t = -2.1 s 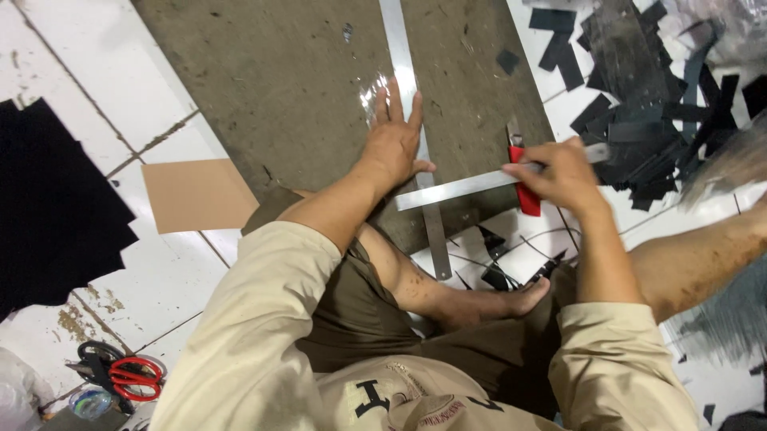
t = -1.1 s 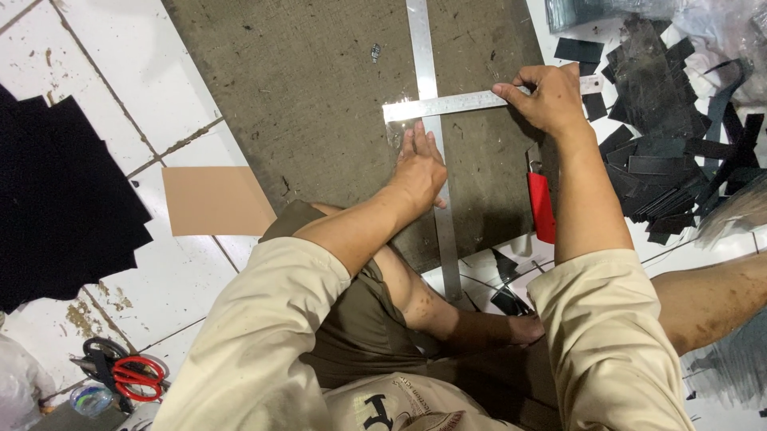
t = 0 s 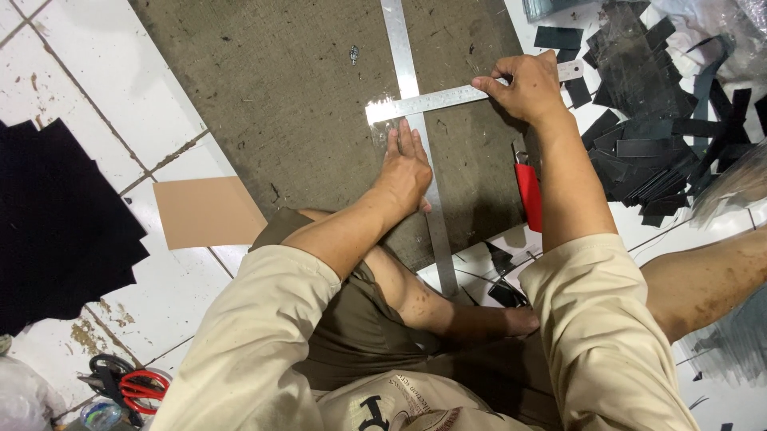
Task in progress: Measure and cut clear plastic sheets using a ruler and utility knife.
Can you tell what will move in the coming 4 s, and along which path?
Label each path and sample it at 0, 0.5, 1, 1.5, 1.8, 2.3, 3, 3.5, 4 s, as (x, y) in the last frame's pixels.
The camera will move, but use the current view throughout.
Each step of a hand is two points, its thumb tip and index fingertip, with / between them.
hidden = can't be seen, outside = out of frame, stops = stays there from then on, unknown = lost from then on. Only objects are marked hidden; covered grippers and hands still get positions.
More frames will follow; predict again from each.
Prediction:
short steel ruler: (475, 92) (531, 46) (506, 97) (513, 101) stops
red utility knife: (527, 192) (527, 192) (518, 179) (488, 176) (439, 131) (436, 124) (455, 234) (462, 171) (436, 124)
left hand: (426, 211)/(418, 137) (425, 209)/(418, 141) (424, 210)/(412, 134) (424, 214)/(413, 126) (418, 196)/(415, 123) (417, 173)/(417, 120) (430, 206)/(415, 117) (429, 212)/(414, 123) (424, 210)/(414, 121)
right hand: (474, 83)/(496, 86) (508, 27)/(540, 40) (526, 145)/(541, 142) (471, 182)/(480, 163) (442, 150)/(439, 113) (443, 141)/(433, 109) (462, 255)/(461, 215) (465, 192)/(462, 155) (444, 140)/(437, 105)

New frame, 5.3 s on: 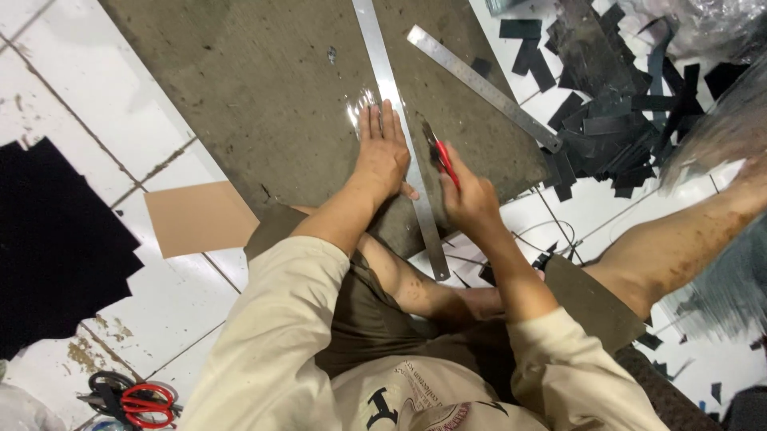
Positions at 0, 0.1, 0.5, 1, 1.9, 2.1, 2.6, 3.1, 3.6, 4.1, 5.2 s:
long steel ruler: (394, 111) (394, 111) (394, 111) (394, 111) (394, 111) (394, 111) (394, 111) (403, 94) (417, 91) (434, 98) (434, 98)
red utility knife: (446, 162) (428, 134) (408, 108) (445, 157) (609, 101) (664, 69) (625, 89) (444, 178) (453, 144) (476, 154) (476, 154)
small clear plastic piece: (366, 117) (366, 117) (366, 117) (366, 117) (366, 117) (366, 117) (367, 110) (368, 115) (386, 87) (405, 32) hidden
thin clear plastic strip: hidden hidden hidden hidden hidden (626, 87) (617, 53) (616, 69) stops
left hand: (413, 201)/(393, 115) (412, 202)/(392, 115) (409, 200)/(392, 115) (410, 197)/(392, 114) (421, 200)/(400, 114) (421, 199)/(400, 114) (388, 126)/(355, 113) (386, 121)/(370, 121) (393, 86)/(388, 79) (392, 68)/(379, 63) (429, 118)/(421, 115)
right hand: (440, 177)/(442, 143) (430, 152)/(427, 114) (414, 125)/(407, 92) (430, 175)/(442, 167) (569, 118)/(588, 111) (625, 86)/(641, 81) (590, 106)/(616, 96) (434, 196)/(450, 187) (446, 161)/(464, 148) (486, 102)/(489, 78) (684, 212)/(707, 207)

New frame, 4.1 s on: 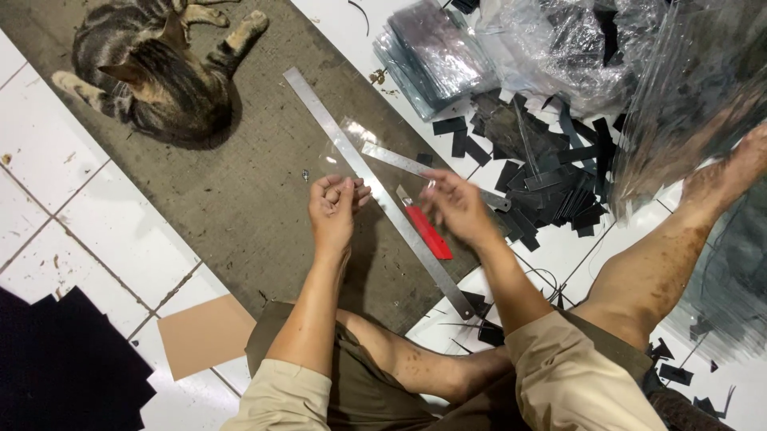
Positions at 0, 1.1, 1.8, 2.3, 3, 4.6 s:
long clear plastic sheet: (733, 269) (733, 269) (733, 269) (733, 269) (733, 269) (690, 237)
left hand: (346, 181)/(337, 178) (387, 210)/(380, 208) (390, 239)/(381, 237) (252, 316)/(245, 302) (318, 364)/(297, 331) (416, 313)/(408, 317)
right hand: (427, 190)/(424, 172) (636, 243)/(653, 235) (678, 300)/(727, 303) (662, 306)/(692, 299) outside (586, 278)/(631, 277)

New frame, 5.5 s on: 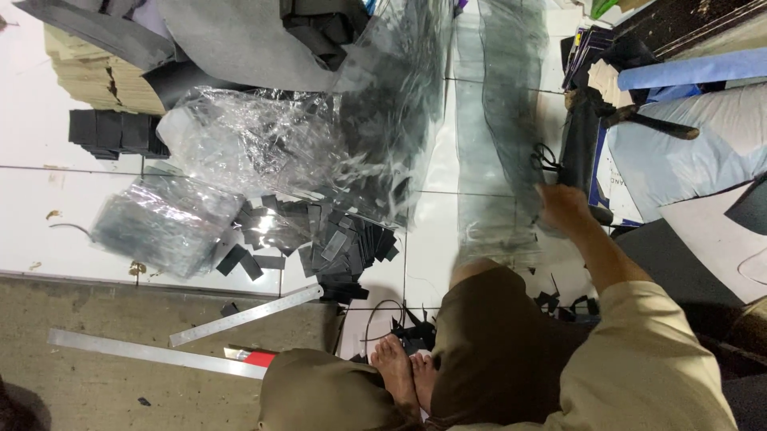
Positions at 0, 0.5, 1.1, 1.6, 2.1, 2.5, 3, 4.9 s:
long clear plastic sheet: (513, 126) (545, 80) (597, 75) outside hidden hidden hidden hidden
right hand: (545, 206)/(543, 199) (593, 100)/(581, 108) (654, 94)/(654, 91) outside unknown

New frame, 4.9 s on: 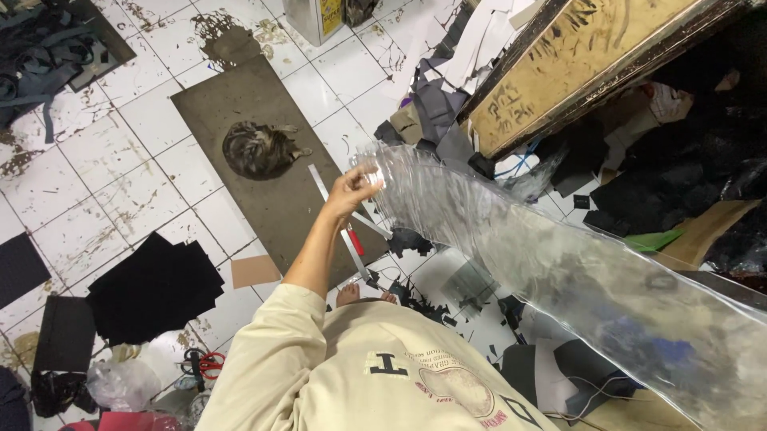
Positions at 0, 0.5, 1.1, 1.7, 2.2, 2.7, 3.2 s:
long clear plastic sheet: (575, 281) (567, 262) (493, 258) (477, 252) (440, 238) (361, 212) (467, 218)
left hand: (386, 185)/(374, 166) (361, 175)/(356, 170) (333, 178)/(324, 174) (398, 185)/(384, 177) (385, 198)/(371, 187) (170, 135)/(159, 157) (387, 181)/(380, 183)

